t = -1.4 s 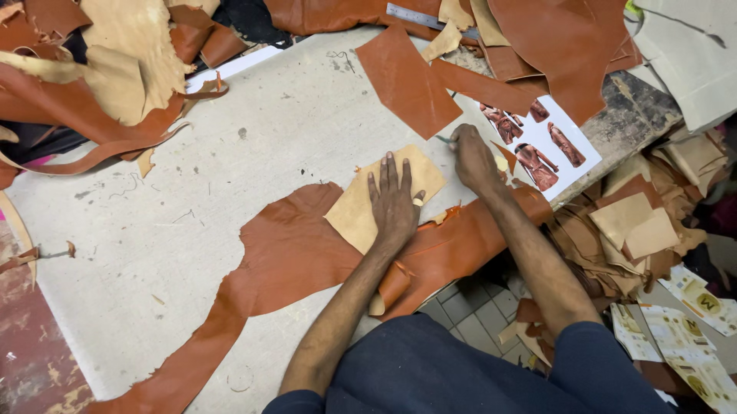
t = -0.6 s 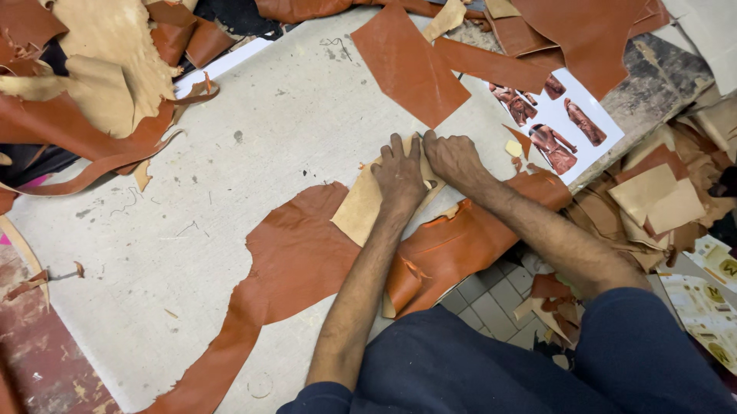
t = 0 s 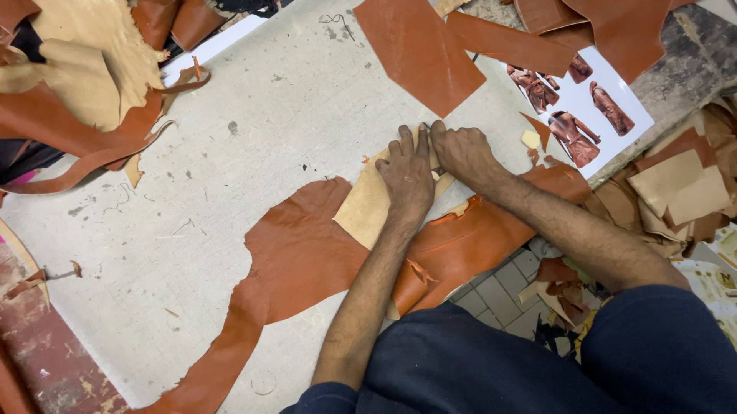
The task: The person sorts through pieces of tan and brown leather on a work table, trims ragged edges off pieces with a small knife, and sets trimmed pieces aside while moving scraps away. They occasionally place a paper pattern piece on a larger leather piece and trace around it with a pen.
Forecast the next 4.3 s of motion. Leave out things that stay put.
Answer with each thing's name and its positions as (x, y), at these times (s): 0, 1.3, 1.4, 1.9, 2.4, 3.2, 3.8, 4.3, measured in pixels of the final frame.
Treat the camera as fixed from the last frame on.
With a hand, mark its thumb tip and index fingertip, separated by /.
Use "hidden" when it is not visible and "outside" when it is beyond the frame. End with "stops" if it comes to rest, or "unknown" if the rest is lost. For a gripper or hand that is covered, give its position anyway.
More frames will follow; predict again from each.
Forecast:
small blue-handled knife: (427, 128) (479, 182) (480, 182) (497, 198) (414, 150) (407, 159) (450, 200) (458, 146)
tan five-sided pattern piece: (386, 193) (395, 179) (396, 178) (453, 147) (468, 126) (471, 129) (470, 131) (469, 117)
long ragged brown leather piece: (276, 270) (276, 270) (276, 270) (276, 270) (276, 270) (276, 270) (276, 270) (256, 309)
left hand: (429, 167)/(419, 128) (441, 167)/(441, 128) (442, 167)/(440, 123) (479, 150)/(473, 114) (380, 142)/(414, 117) (420, 150)/(419, 143) (421, 144)/(421, 137) (335, 251)/(302, 225)
right hand: (439, 139)/(446, 140) (490, 196)/(494, 195) (492, 193)/(496, 190) (496, 206)/(504, 205) (419, 162)/(430, 160) (424, 170)/(426, 170) (460, 208)/(468, 208) (455, 151)/(455, 134)

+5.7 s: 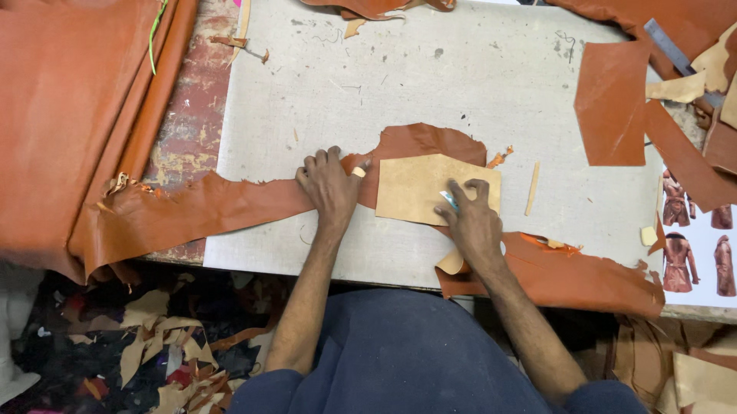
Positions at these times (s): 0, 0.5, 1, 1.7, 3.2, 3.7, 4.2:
small blue-handled knife: (449, 200) (421, 197) (413, 194) (413, 190) (521, 217) (523, 194) (477, 157)
tan five-sided pattern piece: (436, 191) (433, 191) (426, 190) (425, 183) (420, 189) stops
thin tan trimming: (532, 189) (532, 189) (532, 189) (532, 189) (532, 189) (543, 176) (548, 194)
left hand: (367, 163)/(335, 153) (361, 162)/(356, 170) (361, 160)/(357, 156) (371, 189)/(374, 164) (419, 206)/(456, 190) (420, 204)/(466, 206) (428, 198)/(472, 204)
right hand: (436, 211)/(452, 184) (405, 209)/(413, 176) (396, 206)/(405, 173) (403, 200)/(412, 168) (520, 216)/(525, 217) (515, 189)/(518, 187) (475, 163)/(481, 154)

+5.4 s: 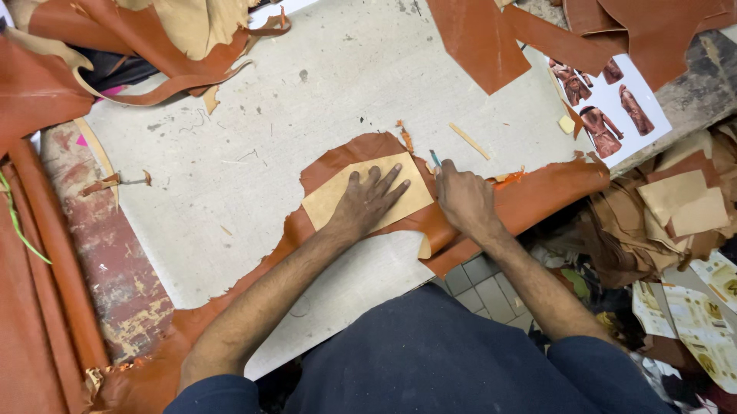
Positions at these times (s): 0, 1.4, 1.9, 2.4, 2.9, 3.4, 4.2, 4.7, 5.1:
small blue-handled knife: (435, 161) (413, 152) (441, 209) (422, 196) (420, 191) (422, 189) (425, 185) (399, 217) (398, 218)
left hand: (380, 201)/(408, 180) (385, 191)/(408, 158) (382, 195)/(406, 155) (373, 217)/(398, 146) (361, 211)/(384, 182) (357, 208)/(380, 188) (336, 228)/(386, 190) (357, 214)/(403, 185) (340, 240)/(404, 187)
right hand: (437, 172)/(447, 179) (418, 163)/(423, 168) (451, 225)/(454, 213) (410, 197)/(413, 173) (410, 201)/(415, 174) (411, 202)/(416, 174) (412, 202)/(419, 175) (412, 213)/(397, 207) (361, 239)/(351, 238)

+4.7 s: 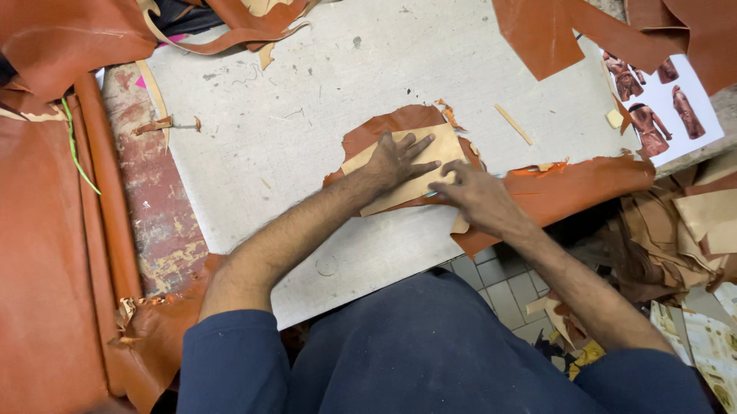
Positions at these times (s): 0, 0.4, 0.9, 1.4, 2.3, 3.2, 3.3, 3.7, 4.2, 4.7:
small blue-handled knife: (433, 194) (431, 196) (430, 199) (517, 165) (454, 123) (519, 106) (456, 121) (401, 126) (482, 68) (371, 187)
curved brown leather scrap: hidden hidden hidden hidden hidden (361, 118) (361, 118) (361, 118) (393, 112) (420, 91)
left hand: (388, 192)/(438, 167) (370, 213)/(439, 167) (382, 195)/(438, 173) (382, 194)/(434, 177) (394, 179)/(417, 157) (398, 180)/(417, 155) (397, 187)/(406, 162) (383, 198)/(386, 181) (378, 186)/(389, 166) (362, 150)/(382, 152)
right hand: (447, 192)/(433, 184) (391, 213)/(382, 211) (381, 223)/(367, 215) (480, 195)/(462, 185) (406, 130)/(397, 127) (462, 113)/(452, 107) (406, 137)/(395, 132) (362, 162)/(354, 156) (446, 99)/(431, 92) (365, 192)/(367, 183)

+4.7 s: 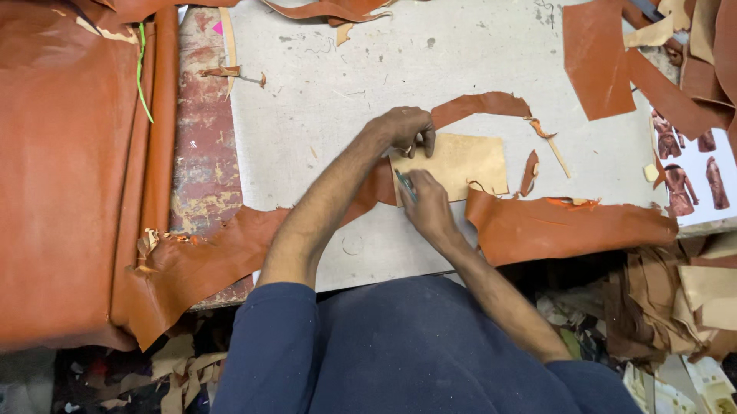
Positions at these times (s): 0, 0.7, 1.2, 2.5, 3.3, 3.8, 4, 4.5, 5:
small blue-handled knife: (407, 184) (411, 234) (547, 140) hidden (564, 139) (564, 139) (564, 139) (554, 130) (537, 150)
tan five-sided pattern piece: (450, 168) (453, 174) (439, 170) (573, 26) stops
long ragged brown leather piece: (242, 244) (242, 244) (242, 244) (242, 244) (320, 179) (430, 158) stops
wide brown leather offcut: (558, 228) (558, 228) (558, 228) (558, 228) (558, 228) (558, 228) (558, 228) (589, 223) (528, 230)
small brown leather sliver: (529, 173) (529, 173) (529, 173) (537, 94) hidden hidden hidden hidden hidden
left hand: (405, 147)/(424, 154) (410, 153)/(428, 158) (421, 164)/(406, 145) (372, 317)/(371, 303) (312, 223)/(286, 203) (354, 172)/(343, 159) (354, 157)/(335, 139) (517, 253)/(517, 219) (410, 141)/(401, 138)
right hand: (402, 187)/(405, 179) (410, 243)/(413, 235) (546, 147)/(556, 129) (532, 104)/(534, 103) (409, 97)/(417, 106) (548, 160)/(568, 159) (569, 149)/(585, 136) (554, 143)/(559, 137) (481, 155)/(471, 146)

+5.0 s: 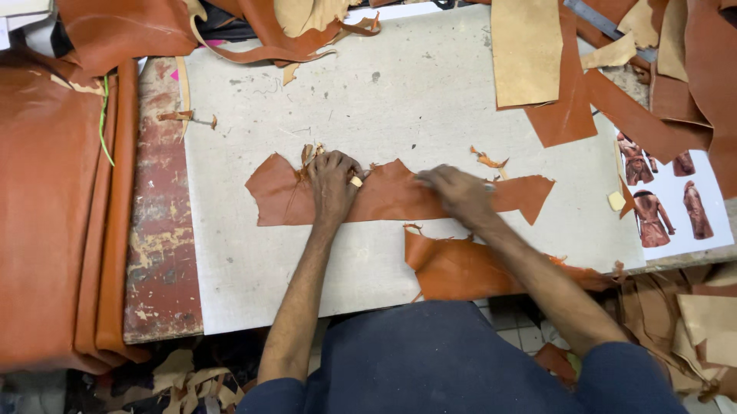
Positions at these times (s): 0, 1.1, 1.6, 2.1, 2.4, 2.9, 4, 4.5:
small blue-handled knife: (488, 182) (548, 183) (494, 189) (496, 238) (547, 181) (384, 161) (513, 209) (545, 151)
long ragged brown leather piece: (386, 193) (388, 196) (385, 198) (381, 199) (377, 196) (347, 195) (315, 191) (315, 191)
straight brown leather strip: hidden hidden hidden hidden hidden hidden (411, 211) (497, 157)
left hand: (365, 173)/(358, 170) (350, 177)/(369, 172) (477, 191)/(470, 176) (469, 186)/(474, 180) (425, 242)/(432, 223) (441, 241)/(417, 215) (459, 268)/(443, 265) (426, 278)/(407, 280)
right hand: (437, 186)/(426, 177) (499, 189)/(484, 181) (489, 194)/(494, 188) (498, 249)/(500, 246) (492, 188)/(479, 181) (387, 216)/(382, 213) (451, 209)/(453, 191) (553, 163)/(545, 138)

